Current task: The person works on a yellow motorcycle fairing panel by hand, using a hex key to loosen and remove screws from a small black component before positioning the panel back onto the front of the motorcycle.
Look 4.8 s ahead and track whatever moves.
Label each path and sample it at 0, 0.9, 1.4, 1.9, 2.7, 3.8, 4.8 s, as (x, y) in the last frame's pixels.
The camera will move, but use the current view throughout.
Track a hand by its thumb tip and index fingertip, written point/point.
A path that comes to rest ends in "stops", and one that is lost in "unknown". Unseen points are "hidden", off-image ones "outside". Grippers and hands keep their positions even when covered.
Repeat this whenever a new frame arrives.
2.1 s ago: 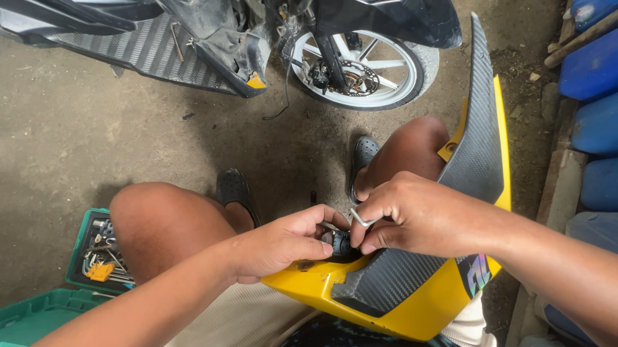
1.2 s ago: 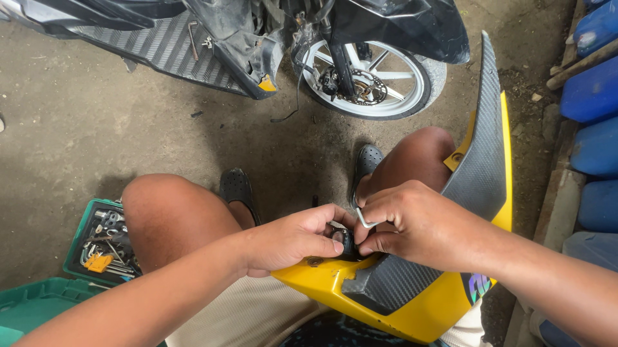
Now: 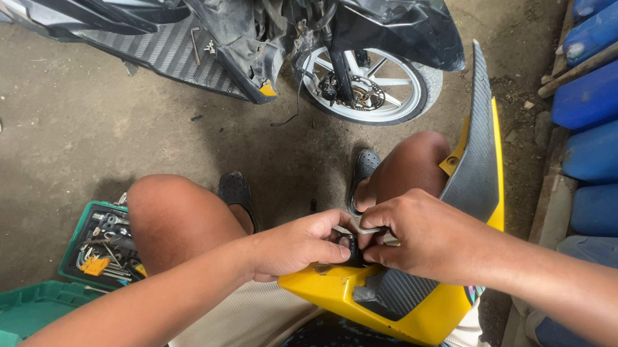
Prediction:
yellow and carbon-grey fairing panel: (427, 286) (429, 289) (430, 291) (430, 296) (433, 296) stops
silver hex key: (372, 230) (369, 237) (370, 233) (375, 239) (383, 239) (391, 239) (403, 238)
small black LED light: (351, 248) (357, 248) (357, 248) (361, 249) (366, 251) (369, 250) (374, 250)
left hand: (348, 252)/(364, 234) (352, 254)/(367, 232) (353, 253)/(366, 236) (356, 256)/(372, 238) (354, 247)/(372, 237) (363, 244)/(375, 236) (361, 245)/(382, 236)
right hand: (373, 260)/(372, 254) (364, 261)/(376, 252) (371, 261)/(370, 248) (375, 259)/(383, 249) (377, 257)/(380, 245) (385, 259)/(386, 245) (392, 256)/(396, 245)

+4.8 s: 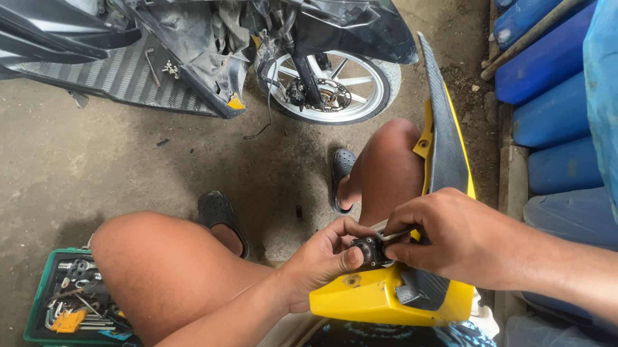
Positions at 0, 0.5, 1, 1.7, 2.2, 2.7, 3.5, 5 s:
yellow and carbon-grey fairing panel: (436, 282) (434, 284) (437, 285) (437, 285) (435, 281) (436, 276) (436, 276) (433, 258)
silver hex key: (394, 235) (394, 236) (394, 235) (391, 234) (389, 234) (390, 234) (389, 231) (386, 204)
right hand: (388, 255)/(389, 243) (389, 253)/(398, 241) (388, 251)/(404, 249) (393, 250)/(413, 245) (383, 249)/(399, 242) (390, 251)/(405, 245) (394, 252)/(409, 242) (386, 216)/(400, 207)

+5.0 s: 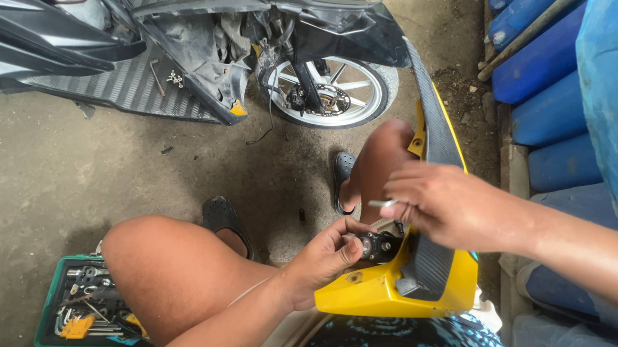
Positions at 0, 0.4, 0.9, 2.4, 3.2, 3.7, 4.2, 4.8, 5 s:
yellow and carbon-grey fairing panel: (435, 257) (439, 249) (449, 171) (328, 84) (265, 25) (292, 62) (316, 58) (340, 53) (335, 82)
silver hex key: (386, 203) (408, 189) hidden (356, 64) (354, 42) hidden hidden hidden hidden
small black LED light: (375, 247) (373, 242) (367, 101) hidden (313, 30) (326, 81) (357, 67) (370, 51) (368, 59)
left hand: (360, 243)/(373, 234) (354, 232)/(378, 229) (352, 113)/(385, 93) (341, 81)/(312, 12) (209, 12)/outside (257, 34)/outside (290, 24)/outside (354, 26)/outside (408, 31)/outside
right hand: (386, 215)/(401, 207) (406, 196)/(406, 191) (447, 65)/(449, 84) (357, 65)/(338, 84) (346, 48)/(338, 49) (312, 106)/(310, 48) (334, 84)/(349, 35) (320, 70)/(339, 82) (319, 80)/(326, 78)

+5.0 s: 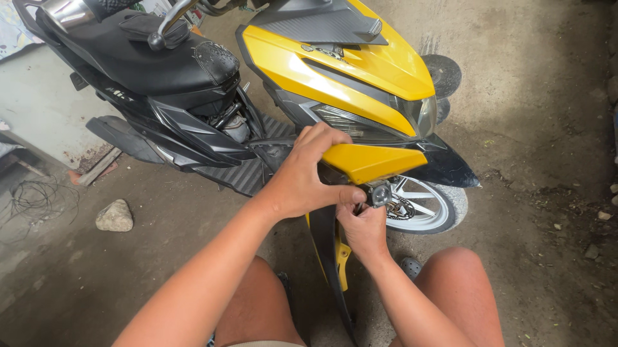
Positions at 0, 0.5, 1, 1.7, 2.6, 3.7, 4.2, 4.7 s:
yellow and carbon-grey fairing panel: (330, 214) (322, 207) (315, 213) (312, 213) (288, 203) (213, 169) (201, 170) (217, 172)
silver hex key: hidden (382, 197) (368, 199) (366, 200) (364, 187) (286, 148) (277, 147) (267, 145)
small black LED light: (380, 194) (346, 194) (351, 203) (350, 202) (326, 190) (256, 150) (245, 150) (237, 156)
left hand: (360, 200)/(346, 144) (320, 197)/(327, 146) (328, 199)/(337, 150) (327, 200)/(338, 150) (299, 195)/(313, 146) (229, 157)/(237, 107) (220, 157)/(225, 106) (209, 159)/(217, 113)
right hand: (337, 203)/(342, 203) (342, 216)/(362, 169) (340, 214)/(349, 189) (340, 216)/(347, 187) (338, 216)/(350, 171) (257, 173)/(264, 123) (241, 168)/(253, 153) (246, 175)/(242, 123)

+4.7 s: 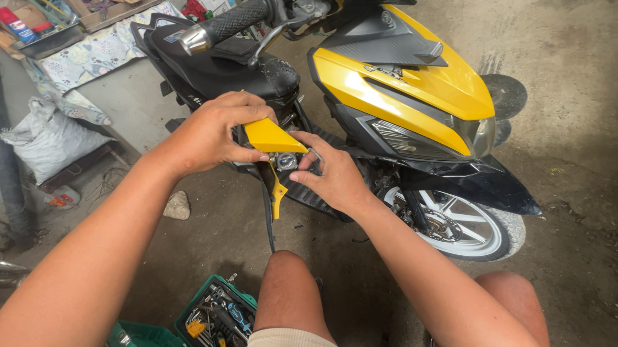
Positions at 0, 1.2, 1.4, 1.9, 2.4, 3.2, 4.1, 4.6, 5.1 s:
yellow and carbon-grey fairing panel: (267, 173) (268, 175) (254, 173) (256, 179) (382, 263) (411, 313) (415, 324) (405, 331) (405, 335)
silver hex key: (315, 153) (324, 158) (326, 159) hidden hidden hidden (459, 255) (394, 252) (383, 244)
small black LED light: (286, 161) (287, 161) (286, 152) (249, 113) (309, 198) (335, 244) (341, 265) (352, 267) (351, 267)
left hand: (263, 161)/(275, 120) (263, 162)/(276, 120) (265, 155)/(269, 109) (235, 128)/(204, 116) (280, 216)/(285, 220) (337, 298)/(311, 232) (355, 319)/(325, 260) (365, 332)/(348, 262) (364, 333)/(344, 263)
right hand: (292, 179)/(294, 130) (292, 176)/(293, 133) (300, 173)/(310, 129) (323, 211)/(331, 190) (415, 247)/(427, 229) (448, 286)/(453, 278) (463, 264)/(452, 246) (383, 281)/(369, 249) (389, 252)/(374, 235)

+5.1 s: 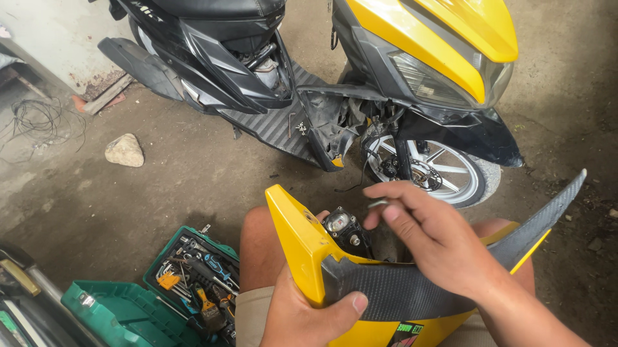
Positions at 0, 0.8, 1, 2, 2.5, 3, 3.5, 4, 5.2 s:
yellow and carbon-grey fairing panel: (401, 297) (394, 303) (395, 304) (396, 308) (391, 306) (393, 304) (397, 300) (379, 312) (347, 304)
silver hex key: (380, 203) (367, 254) (362, 254) (412, 267) (393, 268) (406, 267) (407, 266) (388, 302) (366, 324)
small black LED light: (343, 227) (342, 230) (343, 229) (344, 233) (352, 233) (355, 234) (352, 243) (339, 294) (318, 344)
left hand: (359, 297)/(332, 223) (359, 305)/(335, 230) (362, 304)/(333, 227) (361, 309)/(330, 227) (371, 313)/(340, 226) (381, 318)/(344, 221) (333, 306)/(338, 213) (278, 310)/(342, 281) (310, 309)/(332, 327)
right hand: (386, 213)/(369, 193) (378, 260)/(373, 243) (396, 270)/(369, 243) (424, 271)/(422, 253) (416, 294)/(428, 284) (433, 290)/(445, 286) (434, 284)/(442, 284) (409, 313)/(420, 309) (387, 339)/(384, 319)

